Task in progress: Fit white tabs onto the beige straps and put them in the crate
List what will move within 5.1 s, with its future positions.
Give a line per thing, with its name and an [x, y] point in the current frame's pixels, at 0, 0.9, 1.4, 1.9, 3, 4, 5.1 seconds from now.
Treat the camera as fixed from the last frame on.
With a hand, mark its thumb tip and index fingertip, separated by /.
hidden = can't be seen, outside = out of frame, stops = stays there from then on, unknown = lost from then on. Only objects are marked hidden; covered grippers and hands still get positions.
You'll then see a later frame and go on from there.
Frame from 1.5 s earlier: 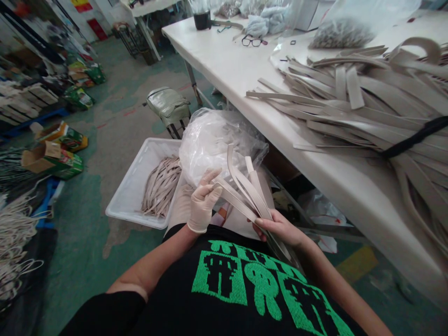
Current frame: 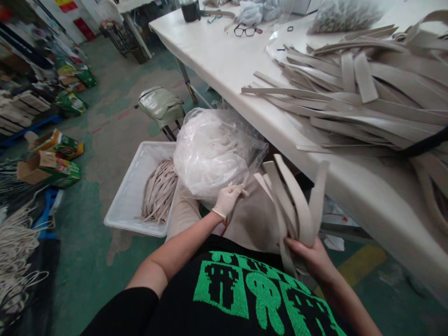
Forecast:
bunch of beige straps: [298, 219] [304, 203] [301, 200] [288, 192] [284, 194] [293, 224] [278, 206]
beige strap: hidden hidden hidden hidden hidden [252, 219] [246, 205]
translucent white tab: hidden hidden hidden [252, 192] [254, 215] [238, 185] [240, 192]
left hand: [244, 185]/[247, 195] [249, 178]/[245, 181] [251, 176]/[245, 173] [249, 194]/[250, 198] [249, 208]/[254, 216] [242, 182]/[240, 188] [251, 210]/[252, 206]
right hand: [283, 238]/[283, 241] [296, 217]/[294, 217] [295, 215]/[291, 214] [275, 205]/[268, 200] [273, 206]/[269, 205] [271, 247]/[271, 242] [260, 227]/[256, 221]

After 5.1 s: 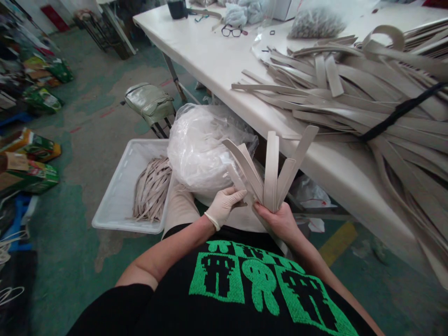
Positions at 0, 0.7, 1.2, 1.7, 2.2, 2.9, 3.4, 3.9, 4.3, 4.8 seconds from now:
bunch of beige straps: [270, 187] [167, 207] [185, 204] [192, 199] [193, 192] [207, 185] [202, 185] [227, 190] [225, 174] [239, 166]
beige strap: [242, 189] [143, 224] [162, 221] [171, 216] [178, 211] [188, 212] [184, 211] [194, 218] [196, 238] [212, 213]
translucent white tab: [236, 177] [120, 220] [146, 217] [154, 214] [165, 211] [173, 209] [172, 209] [194, 218] [196, 238] [206, 228]
left hand: [246, 191]/[247, 190] [158, 230]/[165, 233] [159, 220]/[167, 216] [172, 218]/[179, 217] [181, 215]/[186, 213] [188, 210]/[191, 209] [198, 216]/[202, 215] [158, 198]/[166, 192] [183, 190]/[189, 184] [216, 204]/[216, 189]
right hand: [254, 206]/[251, 203] [177, 238]/[183, 239] [186, 227]/[193, 228] [191, 222]/[198, 224] [195, 218]/[200, 221] [202, 210]/[203, 210] [196, 220]/[198, 218] [216, 222]/[223, 223] [214, 193]/[211, 190] [221, 182]/[225, 190]

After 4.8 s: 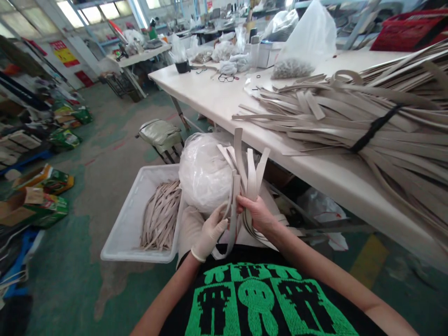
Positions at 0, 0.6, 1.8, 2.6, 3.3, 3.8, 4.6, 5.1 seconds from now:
bunch of beige straps: [250, 182] [256, 175] [247, 181] [245, 204] [263, 198] [266, 198] [273, 209] [258, 197]
beige strap: [230, 229] [227, 229] [125, 241] hidden hidden hidden hidden hidden
beige strap: hidden hidden hidden hidden [250, 209] [251, 206] [260, 221] [244, 208]
translucent white tab: [225, 245] [220, 242] [125, 241] hidden hidden hidden hidden hidden
left hand: [232, 219]/[230, 205] [239, 219]/[243, 216] [105, 235]/[111, 224] [206, 198]/[211, 193] [246, 201]/[252, 192] [253, 195]/[256, 183] [223, 177]/[222, 180] [241, 219]/[238, 224]
right hand: [235, 197]/[239, 205] [243, 194]/[244, 194] [237, 193]/[242, 196] [237, 220]/[243, 237] [257, 213]/[254, 220] [258, 213]/[254, 212] [274, 227]/[265, 225] [253, 214]/[250, 214]

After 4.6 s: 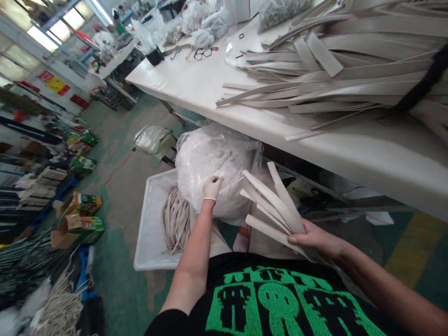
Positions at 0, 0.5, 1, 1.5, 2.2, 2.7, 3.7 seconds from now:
bunch of beige straps: [283, 213] [262, 203] [248, 202] [290, 220] [287, 215] [276, 202] [193, 248]
beige strap: [270, 231] [247, 218] [236, 223] [261, 236] [261, 229] [253, 218] [163, 269]
translucent white tab: hidden [236, 208] [243, 228] [229, 201] [231, 201] [240, 208] [133, 275]
left hand: [222, 178]/[223, 181] [245, 235]/[244, 238] [250, 235]/[254, 235] [236, 206]/[243, 209] [237, 206]/[246, 210] [257, 221]/[264, 223] [160, 272]/[164, 264]
right hand: [287, 240]/[278, 233] [258, 226]/[257, 224] [245, 229]/[246, 227] [281, 250]/[291, 254] [280, 241]/[288, 247] [268, 228]/[274, 232] [206, 274]/[218, 276]

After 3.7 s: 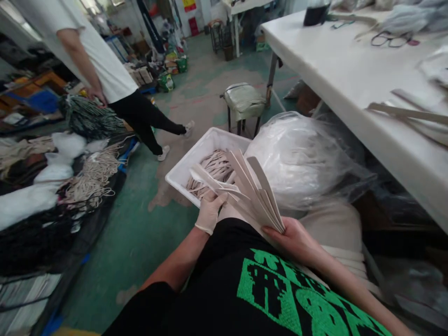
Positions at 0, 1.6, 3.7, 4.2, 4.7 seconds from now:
bunch of beige straps: [259, 201] [255, 196] [264, 193] [239, 207] [250, 202]
beige strap: [227, 194] [215, 186] [233, 201] [225, 198] [234, 206]
translucent white tab: [206, 179] hidden [214, 186] hidden hidden
right hand: [263, 226]/[266, 234] [252, 216]/[255, 223] [260, 211]/[263, 220] [247, 221]/[251, 215] [250, 217]/[256, 225]

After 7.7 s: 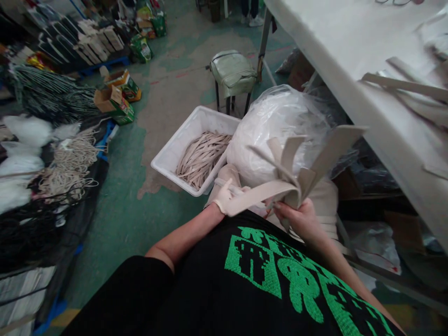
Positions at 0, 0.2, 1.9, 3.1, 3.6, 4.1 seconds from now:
bunch of beige straps: [295, 182] [352, 206] [293, 168] [324, 151] [367, 144] [380, 148]
beige strap: [255, 203] [259, 202] [268, 208] [276, 199] [284, 195] [287, 184]
translucent white tab: [253, 205] [259, 202] [269, 216] [271, 204] [275, 202] [278, 188]
left hand: [232, 177]/[241, 178] [206, 168]/[214, 164] [272, 142]/[279, 142] [301, 186]/[291, 201] [296, 195]/[283, 208] unknown
right hand: [272, 203]/[277, 209] [328, 217]/[324, 223] [273, 192]/[278, 199] [295, 180]/[300, 193] [319, 173]/[319, 183] [335, 165]/[336, 174]

